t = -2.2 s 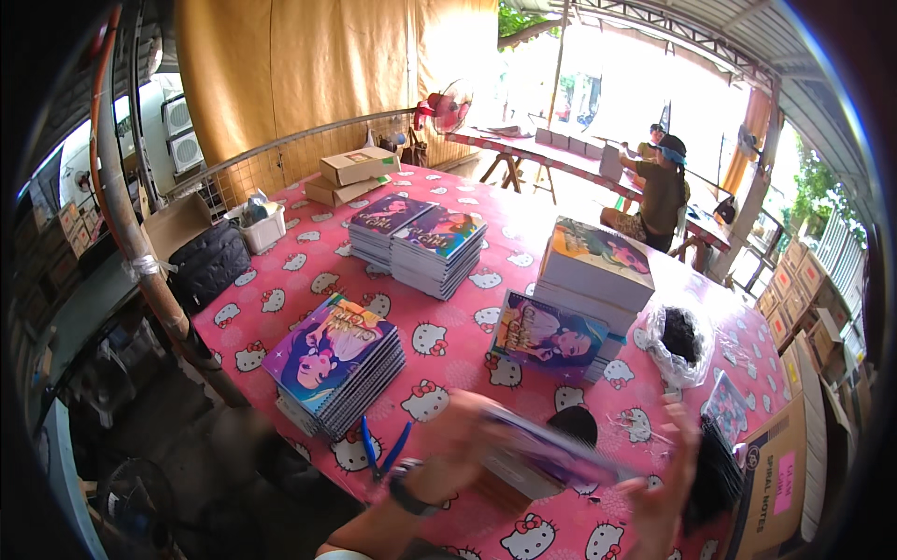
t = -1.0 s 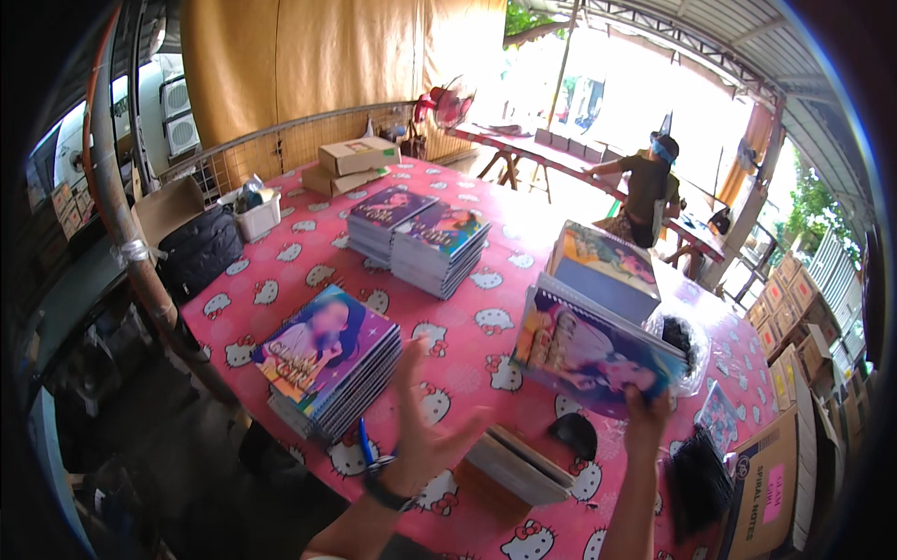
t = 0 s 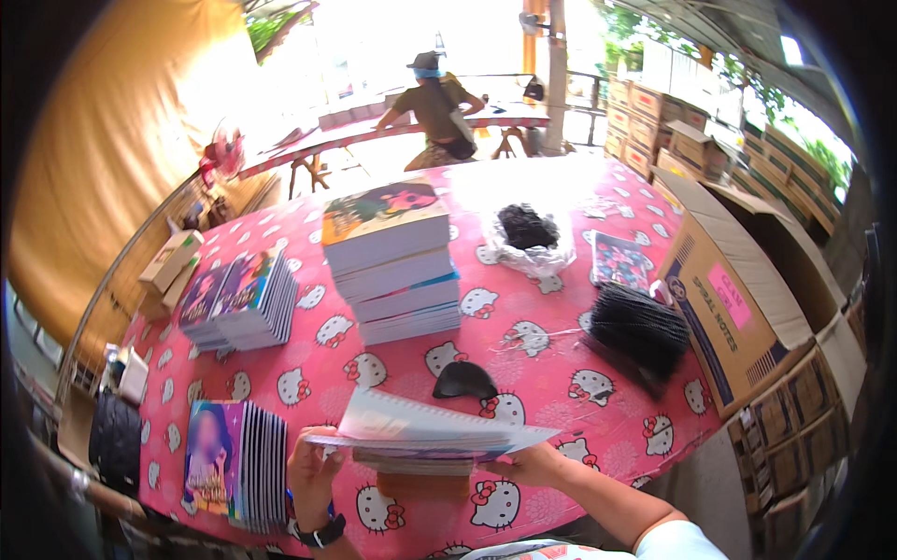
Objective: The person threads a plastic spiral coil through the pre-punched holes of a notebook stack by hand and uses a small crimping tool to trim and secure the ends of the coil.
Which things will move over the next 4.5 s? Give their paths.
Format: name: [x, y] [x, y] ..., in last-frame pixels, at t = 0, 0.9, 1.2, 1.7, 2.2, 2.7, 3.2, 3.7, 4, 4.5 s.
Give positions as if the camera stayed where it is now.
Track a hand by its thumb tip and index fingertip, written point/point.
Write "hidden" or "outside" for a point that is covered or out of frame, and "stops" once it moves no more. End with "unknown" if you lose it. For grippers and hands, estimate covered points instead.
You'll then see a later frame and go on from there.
purple and teal notebook with girl's face: [428, 431] [410, 464] [409, 458] [414, 457] [410, 446] [424, 445] [397, 444] [386, 444] [387, 441] [388, 449]
black spiral coil: hidden hidden hidden [593, 368] [629, 347] [667, 353] [524, 440] [527, 436] [530, 430] [538, 473]
left hand: [346, 456]/[328, 434] [344, 449]/[332, 424] [327, 427]/[339, 425] [327, 426]/[344, 435] [325, 430]/[337, 436] [472, 467]/[391, 417] [494, 450]/[475, 423] [474, 452]/[470, 444] [471, 449]/[470, 442] [489, 461]/[484, 446]
right hand: [482, 465]/[476, 450] [476, 454]/[466, 433] [507, 418]/[506, 404] [593, 373]/[604, 364] [621, 349]/[625, 337] [654, 360]/[653, 320] [510, 445]/[497, 425] [513, 440]/[500, 435] [509, 437]/[496, 433] [507, 438]/[483, 408]

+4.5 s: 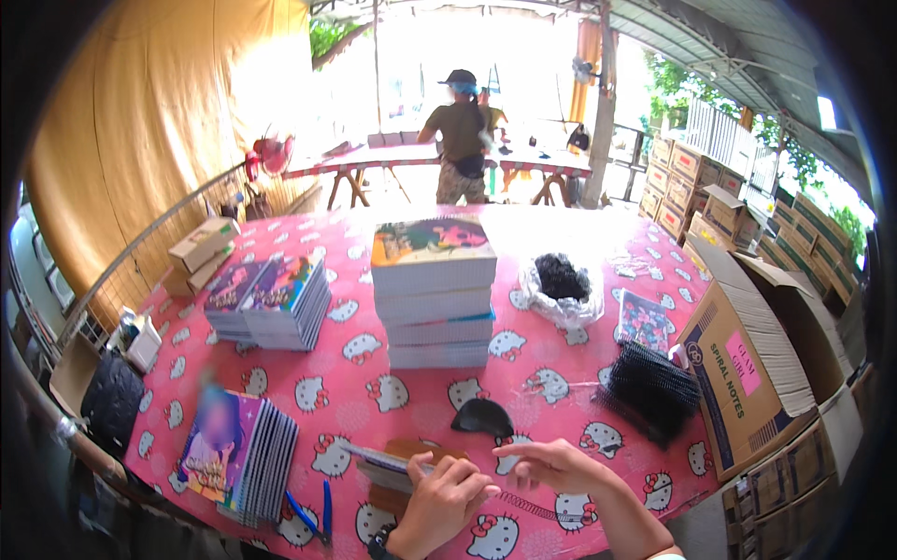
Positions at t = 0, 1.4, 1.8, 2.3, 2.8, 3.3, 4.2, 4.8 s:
purple and teal notebook with girl's face: [399, 470] [409, 470] [430, 474] [416, 472] [413, 469] [422, 469] [419, 472] [413, 476]
black curved rubber pad: [482, 417] [489, 435] [500, 450] [479, 444] [470, 444] [453, 431] [392, 449] [477, 414]
black spiral coil: [540, 510] [528, 503] [514, 494] [512, 489] [479, 479] [465, 475] [432, 476] [427, 471]
left hand: [494, 494]/[492, 479] [472, 489]/[474, 484] [443, 481]/[439, 463] [415, 477]/[390, 435] [362, 451]/[342, 424] [367, 457]/[358, 434] [364, 459]/[361, 443] [344, 454]/[342, 438]
right hand: [514, 475]/[495, 444] [493, 453]/[487, 429] [508, 476]/[489, 459] [482, 459]/[474, 444] [472, 464]/[460, 446] [455, 453]/[441, 438] [423, 448]/[405, 443] [467, 438]/[477, 411]

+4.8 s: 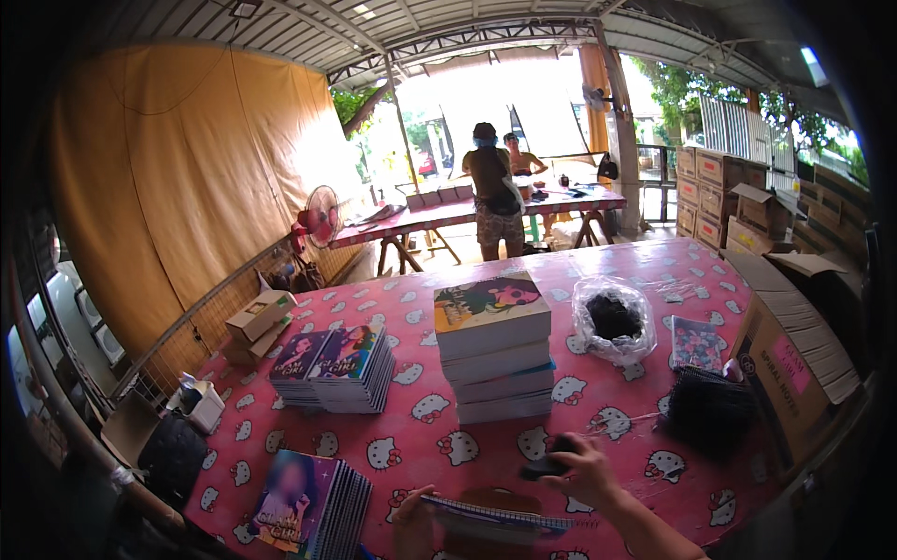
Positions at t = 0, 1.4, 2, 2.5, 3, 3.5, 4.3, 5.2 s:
purple and teal notebook with girl's face: [491, 521] [566, 539] [334, 465] [309, 499] [300, 495] stops
black curved rubber pad: [551, 458] [600, 472] stops
black spiral coil: [505, 515] hidden [401, 499] [346, 515] [329, 507] stops
batch of unbound yellow notebooks: [489, 307] [489, 307] [489, 307] [489, 307] [489, 307] [489, 307] [508, 333] [505, 414]
yellow notebook with green-haired girl: hidden hidden hidden hidden hidden hidden [507, 325] [504, 423]
left hand: [424, 503]/[422, 490] [573, 526]/[575, 513] [281, 514]/[272, 506] [246, 512]/[257, 504] [229, 530]/[213, 522] [424, 434]/[411, 414] [455, 374]/[431, 350] [488, 433]/[461, 403]
right hand: [543, 481]/[551, 455] [575, 524]/[586, 516] [380, 393]/[376, 386] [361, 471]/[340, 451] [405, 496]/[379, 445] [550, 494]/[540, 466] [568, 322]/[561, 321] [537, 437]/[544, 395]

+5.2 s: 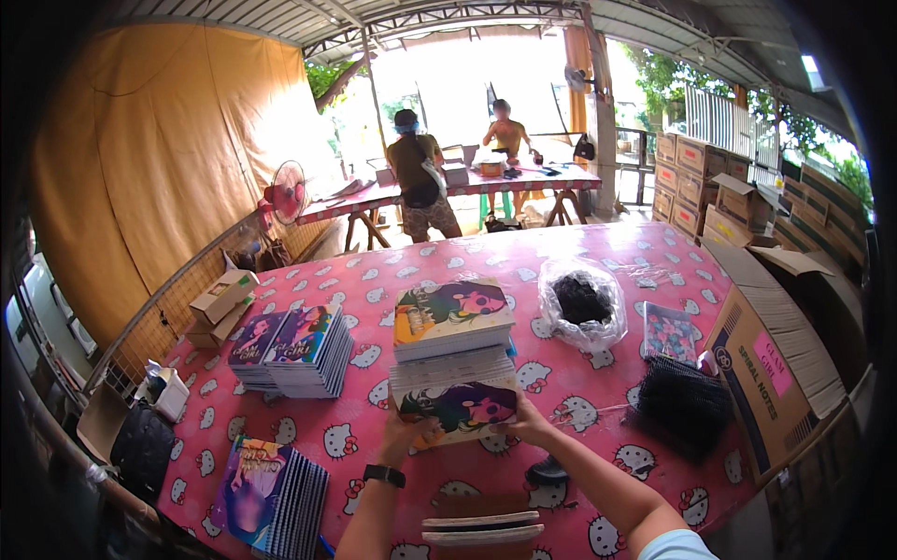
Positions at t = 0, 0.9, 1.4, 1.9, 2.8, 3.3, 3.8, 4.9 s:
yellow notebook with green-haired girl: [455, 412] [453, 413] [470, 410] [487, 482] [440, 516] [433, 506] [421, 505] [423, 504]
black spiral coil: hidden hidden hidden hidden hidden [652, 428] [647, 458] [544, 538]
left hand: [438, 422]/[410, 389] [410, 445]/[385, 422] [394, 462]/[366, 440] [410, 503]/[400, 486] [379, 494]/[382, 490] [365, 491]/[366, 483] [523, 511]/[501, 482] [515, 538]/[514, 527]
right hand: [491, 427]/[498, 381] [520, 419]/[528, 396] [521, 397]/[528, 391] [559, 502]/[552, 485] [602, 460]/[606, 453] [649, 438]/[651, 428] [628, 460]/[629, 432] [530, 536]/[518, 505]

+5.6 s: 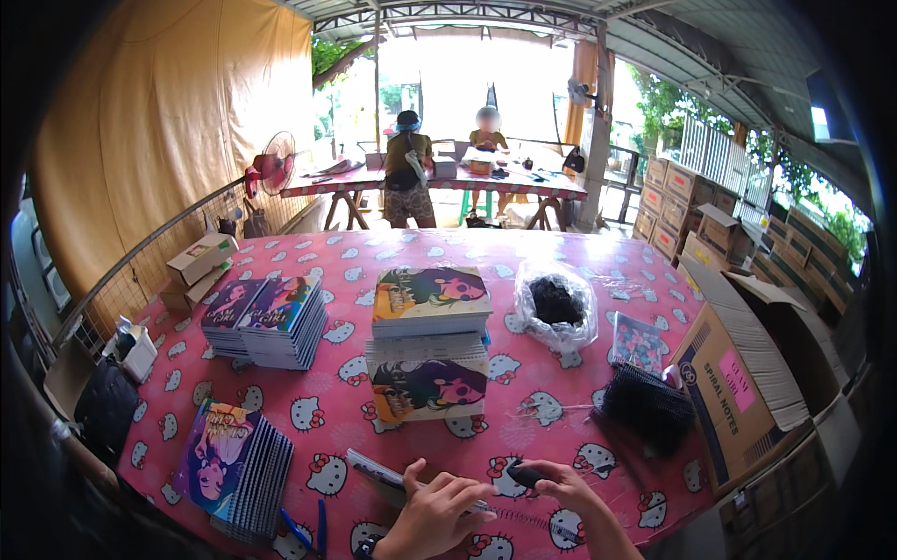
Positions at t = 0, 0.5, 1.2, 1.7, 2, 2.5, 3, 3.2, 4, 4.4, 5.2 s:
black curved rubber pad: [528, 476] [528, 470] [522, 476] [501, 481] [489, 497] [466, 486] [456, 483] [449, 479] [403, 477] [444, 456] [443, 452]
yellow notebook with green-haired girl: [392, 479] [392, 480] [389, 479] [415, 490] [424, 495] [413, 494] [416, 495] [421, 496] [427, 501] [430, 498] [493, 490]
black spiral coil: [535, 521] [531, 516] [517, 518] [511, 516] [499, 520] [518, 520] [480, 512] [473, 510] [442, 504] [442, 494] [493, 458]
left hand: [496, 512]/[495, 495] [487, 510]/[487, 506] [478, 513]/[478, 497] [457, 506]/[445, 475] [436, 502]/[425, 469] [406, 484]/[346, 438] [387, 474]/[362, 447] [378, 470]/[364, 451] [362, 464]/[359, 450] [357, 462]/[359, 452] [481, 462]/[480, 449]
right hand: [536, 483]/[517, 468] [559, 474]/[515, 466] [555, 480]/[513, 473] [512, 497]/[486, 484] [517, 503]/[480, 495] [491, 491]/[453, 484] [487, 485]/[447, 484] [451, 471]/[436, 464] [417, 473]/[401, 463] [440, 471]/[446, 439] [490, 473]/[499, 453]

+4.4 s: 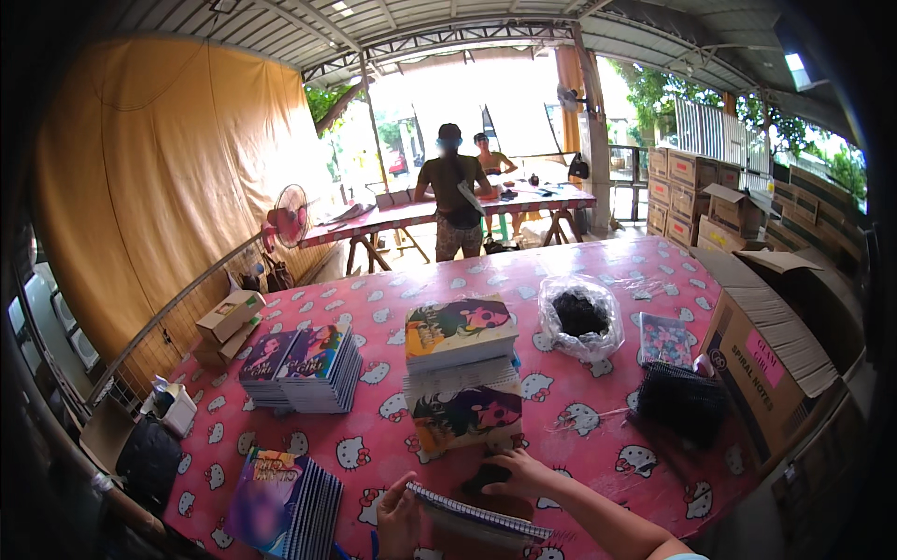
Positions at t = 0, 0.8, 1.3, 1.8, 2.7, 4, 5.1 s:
yellow notebook with green-haired girl: [476, 518] [518, 502] [547, 505] [250, 487] [263, 496] stops
black spiral coil: [488, 514] [514, 471] [538, 467] [296, 510] stops
notebook with blue back cover: [467, 417] [467, 417] [467, 417] [467, 417] [447, 428] hidden [477, 491]
left hand: [404, 493]/[404, 483] [519, 477]/[517, 465] [526, 482]/[522, 472] [200, 508]/[194, 510] [412, 480]/[338, 441] [438, 468]/[427, 452] [416, 489]/[420, 490]
right hand: [484, 492]/[488, 461] [528, 486]/[535, 466] [534, 484]/[537, 463] [591, 460]/[591, 446] [497, 422]/[489, 413] [477, 511]/[474, 491] [644, 445]/[648, 441]

